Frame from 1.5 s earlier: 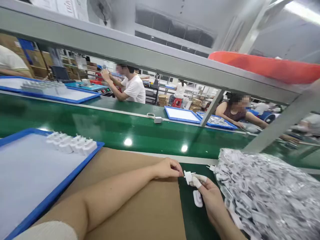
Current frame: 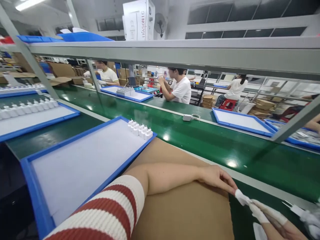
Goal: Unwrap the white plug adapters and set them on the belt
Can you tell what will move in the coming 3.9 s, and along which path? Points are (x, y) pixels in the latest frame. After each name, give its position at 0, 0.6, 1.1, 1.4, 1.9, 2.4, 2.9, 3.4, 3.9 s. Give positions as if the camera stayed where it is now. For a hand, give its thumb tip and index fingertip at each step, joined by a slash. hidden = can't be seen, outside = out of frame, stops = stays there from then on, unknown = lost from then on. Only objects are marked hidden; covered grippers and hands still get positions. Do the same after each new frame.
white plug adapter: hidden hidden (242, 195) (249, 181) (254, 184) (255, 186) (247, 186) (247, 182) (248, 190)

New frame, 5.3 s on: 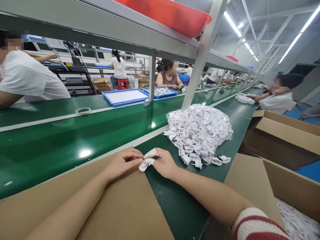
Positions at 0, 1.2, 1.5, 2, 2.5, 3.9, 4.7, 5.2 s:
white plug adapter: (143, 165) (142, 176) (142, 176) (144, 172) (142, 166) (140, 155) (143, 160) (147, 164)
left hand: (142, 159)/(144, 159) (143, 172)/(145, 168) (142, 174)/(145, 169) (143, 173)/(144, 168) (143, 168)/(144, 163) unknown
right hand: (143, 159)/(144, 161) (147, 174)/(148, 166) (147, 174)/(147, 166) (148, 169)/(147, 165) (146, 162)/(144, 161) (141, 159)/(142, 150) (143, 156)/(144, 153) (145, 158)/(144, 157)

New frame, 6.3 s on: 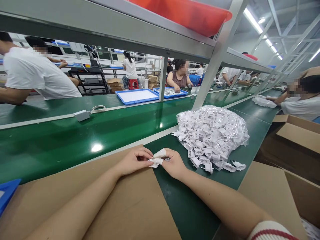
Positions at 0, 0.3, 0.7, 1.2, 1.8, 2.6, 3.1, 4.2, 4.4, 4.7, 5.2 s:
left hand: (155, 164)/(154, 163) (155, 162)/(153, 163) (157, 161)/(155, 162) (157, 161)/(155, 162) (157, 158)/(154, 159) (157, 157)/(154, 157) (157, 159)/(153, 157) (155, 158)/(152, 158) (157, 158)/(153, 159) stops
right hand: (152, 161)/(153, 160) (159, 151)/(158, 147) (159, 151)/(161, 150) (158, 154)/(169, 157) (160, 147)/(167, 145) (159, 147)/(168, 145) (160, 146)/(169, 148) (160, 147)/(163, 144) (159, 149)/(159, 141) (165, 143)/(161, 134) (170, 145)/(166, 132)

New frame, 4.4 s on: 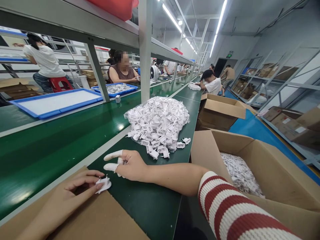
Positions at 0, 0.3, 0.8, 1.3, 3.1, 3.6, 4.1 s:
white plug adapter: (103, 185) (104, 184) (104, 184) (104, 184) (101, 175) (101, 176) (105, 176)
right hand: (103, 171)/(103, 160) (112, 158)/(105, 149) (120, 157)/(113, 144) (120, 157)/(115, 141) (103, 174)/(99, 166) (107, 174)/(102, 170) (103, 171)/(102, 167)

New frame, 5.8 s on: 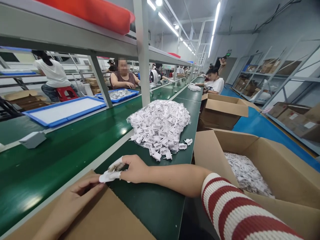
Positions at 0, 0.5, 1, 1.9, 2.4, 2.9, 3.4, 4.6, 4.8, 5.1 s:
white plug adapter: (106, 177) (106, 177) (106, 178) (106, 179) (107, 179) (107, 180) (107, 180) (110, 182) (109, 185) (108, 189)
left hand: (106, 184)/(108, 180) (106, 185)/(106, 182) (107, 185)/(108, 181) (107, 185)/(108, 183) (108, 185)/(108, 182) (108, 185)/(108, 182) (107, 186)/(109, 184) (107, 187)/(109, 190) (107, 191)/(107, 194) (105, 198)/(105, 199)
right hand: (110, 182)/(107, 172) (112, 180)/(107, 173) (113, 181)/(107, 173) (113, 181)/(107, 173) (114, 182)/(107, 171) (114, 182)/(106, 173) (112, 184)/(107, 173) (107, 189)/(108, 176) (107, 192)/(108, 179) (107, 194)/(109, 183)

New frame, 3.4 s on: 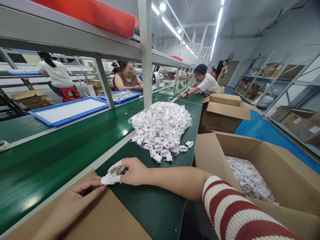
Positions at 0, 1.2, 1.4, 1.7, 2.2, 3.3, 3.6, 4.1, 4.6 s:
white plug adapter: (108, 179) (110, 181) (109, 185) (109, 188) (110, 186) (109, 181) stops
left hand: (107, 185)/(109, 184) (107, 186)/(109, 190) (107, 190)/(107, 194) (105, 198)/(105, 198) (108, 193)/(107, 193) (106, 183)/(107, 186) (106, 183)/(107, 187) (106, 182)/(107, 183) (107, 183)/(111, 186)
right hand: (112, 184)/(107, 173) (107, 188)/(109, 176) (108, 191)/(109, 178) (107, 193)/(110, 183) (107, 192)/(109, 180) (105, 188)/(107, 176) stops

